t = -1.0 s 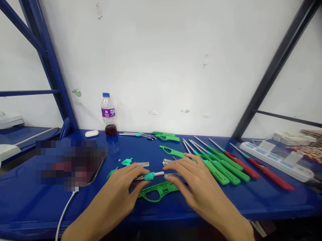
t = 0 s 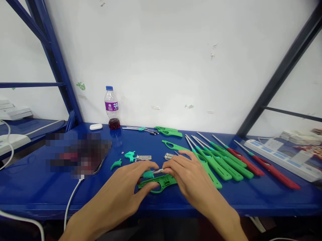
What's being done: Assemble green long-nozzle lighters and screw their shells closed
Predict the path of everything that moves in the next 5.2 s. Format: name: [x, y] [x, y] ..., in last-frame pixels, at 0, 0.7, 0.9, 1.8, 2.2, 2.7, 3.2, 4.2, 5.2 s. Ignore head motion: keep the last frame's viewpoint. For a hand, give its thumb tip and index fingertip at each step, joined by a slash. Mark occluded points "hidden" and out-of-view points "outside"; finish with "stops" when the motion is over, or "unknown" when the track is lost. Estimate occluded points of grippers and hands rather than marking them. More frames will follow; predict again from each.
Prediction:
open green lighter shell half: [161, 182] [162, 181] [166, 180] stops
metal nozzle with teal collar: [148, 174] [134, 175] [135, 175] [135, 175] [134, 174] [134, 174] [133, 175] [135, 171] [135, 171]
left hand: [154, 179]/[157, 170] [137, 176]/[142, 175] [138, 177]/[143, 177] [143, 173]/[149, 177] [142, 171]/[146, 177] [143, 172]/[147, 175] [144, 173]/[148, 177] [125, 158]/[128, 156] [126, 156]/[129, 157]
right hand: [166, 167]/[163, 173] [174, 187]/[172, 170] [179, 186]/[176, 177] [176, 180]/[175, 182] [175, 179]/[174, 183] [171, 179]/[171, 181] [173, 178]/[172, 182] [172, 171]/[170, 164] [170, 176]/[170, 179]

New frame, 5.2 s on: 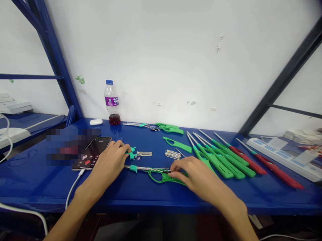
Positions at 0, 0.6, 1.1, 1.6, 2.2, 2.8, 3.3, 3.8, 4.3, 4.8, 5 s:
teal plastic trigger: [132, 155] [137, 154] [140, 159] [140, 159] [149, 163] [159, 167] [162, 170] [163, 171] stops
left hand: [126, 152]/[129, 153] [131, 153]/[133, 155] [135, 156]/[137, 158] [136, 157]/[136, 158] [143, 159]/[145, 162] [155, 164]/[157, 165] [157, 166]/[162, 168] [157, 164]/[162, 169] [154, 164]/[160, 169] stops

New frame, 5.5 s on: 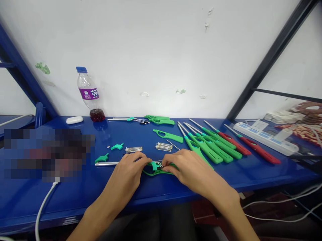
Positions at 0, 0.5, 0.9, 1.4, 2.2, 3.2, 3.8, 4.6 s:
left hand: [143, 161]/[152, 163] [144, 161]/[153, 164] [152, 166]/[156, 165] [154, 168]/[157, 166] [151, 168]/[155, 166] [153, 170]/[157, 169] [131, 164]/[137, 167] [132, 164]/[139, 166]
right hand: [164, 166]/[163, 170] [164, 167]/[164, 171] [166, 165]/[166, 173] [167, 166]/[164, 175] [168, 165]/[167, 170] [168, 169]/[168, 179] [170, 173]/[164, 178] [164, 160]/[165, 163]

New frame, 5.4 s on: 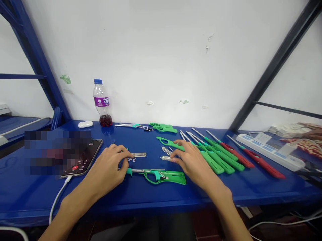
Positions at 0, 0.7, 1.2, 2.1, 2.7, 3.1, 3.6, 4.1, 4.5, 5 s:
clear lighter fuel tank: [169, 159] [173, 158] [172, 159] [171, 159] [170, 158] [169, 159] [167, 161] [164, 163] [156, 161] [156, 159]
small metal valve lever: [132, 160] [132, 160] [132, 160] [132, 160] [132, 160] [134, 163] [133, 161] [133, 153] [132, 152] [135, 152]
left hand: [129, 157]/[133, 160] [135, 160]/[135, 165] [134, 158]/[136, 164] [132, 159]/[133, 165] [130, 156]/[134, 161] [130, 160]/[132, 167] [131, 159]/[130, 166] [134, 150]/[132, 154] [133, 146]/[132, 146] [139, 151]/[137, 152]
right hand: [173, 157]/[172, 159] [178, 159]/[176, 160] [177, 159]/[175, 160] [174, 160]/[174, 161] [174, 159]/[172, 160] [173, 160]/[171, 161] [171, 161]/[169, 163] [166, 164]/[165, 166] [159, 164]/[156, 160] [160, 161]/[154, 157]

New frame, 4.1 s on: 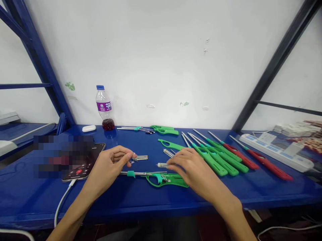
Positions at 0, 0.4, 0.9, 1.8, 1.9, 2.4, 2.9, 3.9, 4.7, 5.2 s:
clear lighter fuel tank: [165, 165] [157, 164] [157, 162] [151, 166] [151, 166] [150, 166] [144, 166] [184, 150] [169, 163] [169, 164]
small metal valve lever: [134, 157] [134, 155] [138, 155] [142, 158] [141, 158] [141, 158] [136, 159] hidden hidden hidden
left hand: [135, 153]/[133, 158] [135, 150]/[133, 149] [140, 154]/[138, 155] [141, 158]/[140, 158] [142, 158]/[140, 159] [137, 158]/[138, 162] [129, 157]/[133, 162] [150, 169]/[156, 165] [140, 173]/[144, 177] [157, 174]/[164, 170]
right hand: [167, 166]/[166, 169] [161, 167]/[157, 163] [161, 164]/[155, 160] [153, 172]/[148, 164] [152, 172]/[148, 164] [153, 172]/[147, 163] [144, 174]/[138, 162] [178, 154]/[179, 155] [167, 172]/[168, 173] [166, 172]/[166, 171]

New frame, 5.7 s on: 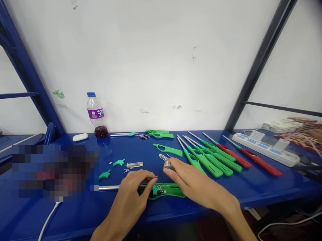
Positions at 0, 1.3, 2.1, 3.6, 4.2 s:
clear lighter fuel tank: [170, 165] [167, 179] [167, 180] [169, 177] [174, 180]
left hand: [154, 178]/[157, 181] [153, 179]/[159, 179] [153, 180]/[161, 180] [155, 180]/[159, 181] [151, 186]/[159, 178]
right hand: [167, 173]/[164, 171] [163, 185]/[163, 182] [164, 184]/[166, 184] [163, 182]/[164, 179] [169, 185]/[168, 180]

